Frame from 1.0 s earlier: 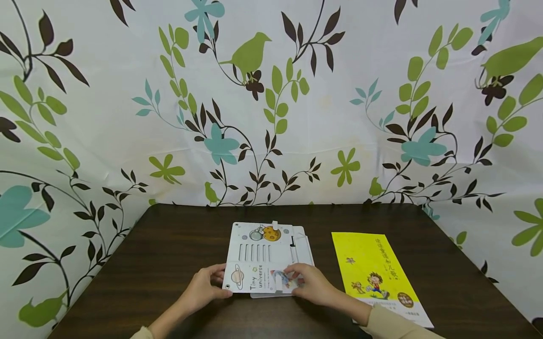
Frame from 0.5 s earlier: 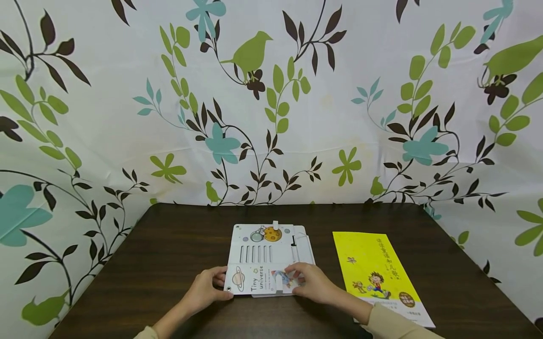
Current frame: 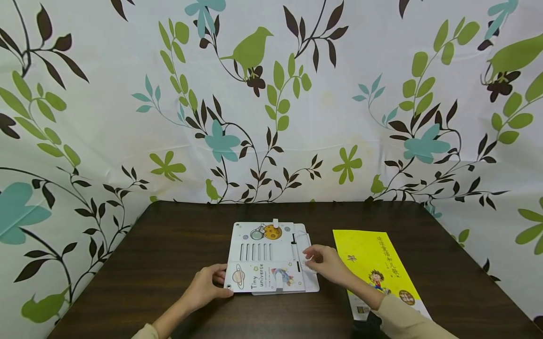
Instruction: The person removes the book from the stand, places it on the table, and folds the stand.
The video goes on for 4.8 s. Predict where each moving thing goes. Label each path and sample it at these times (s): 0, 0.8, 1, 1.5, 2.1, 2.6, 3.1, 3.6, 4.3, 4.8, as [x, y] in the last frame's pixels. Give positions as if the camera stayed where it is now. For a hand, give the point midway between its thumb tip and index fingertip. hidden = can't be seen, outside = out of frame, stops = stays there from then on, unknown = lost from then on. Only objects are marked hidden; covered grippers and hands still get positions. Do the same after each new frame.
right hand: [302, 264] [302, 269] [302, 270] [301, 272] [282, 277] [274, 288] [274, 288] [272, 259] [274, 228] [275, 226]

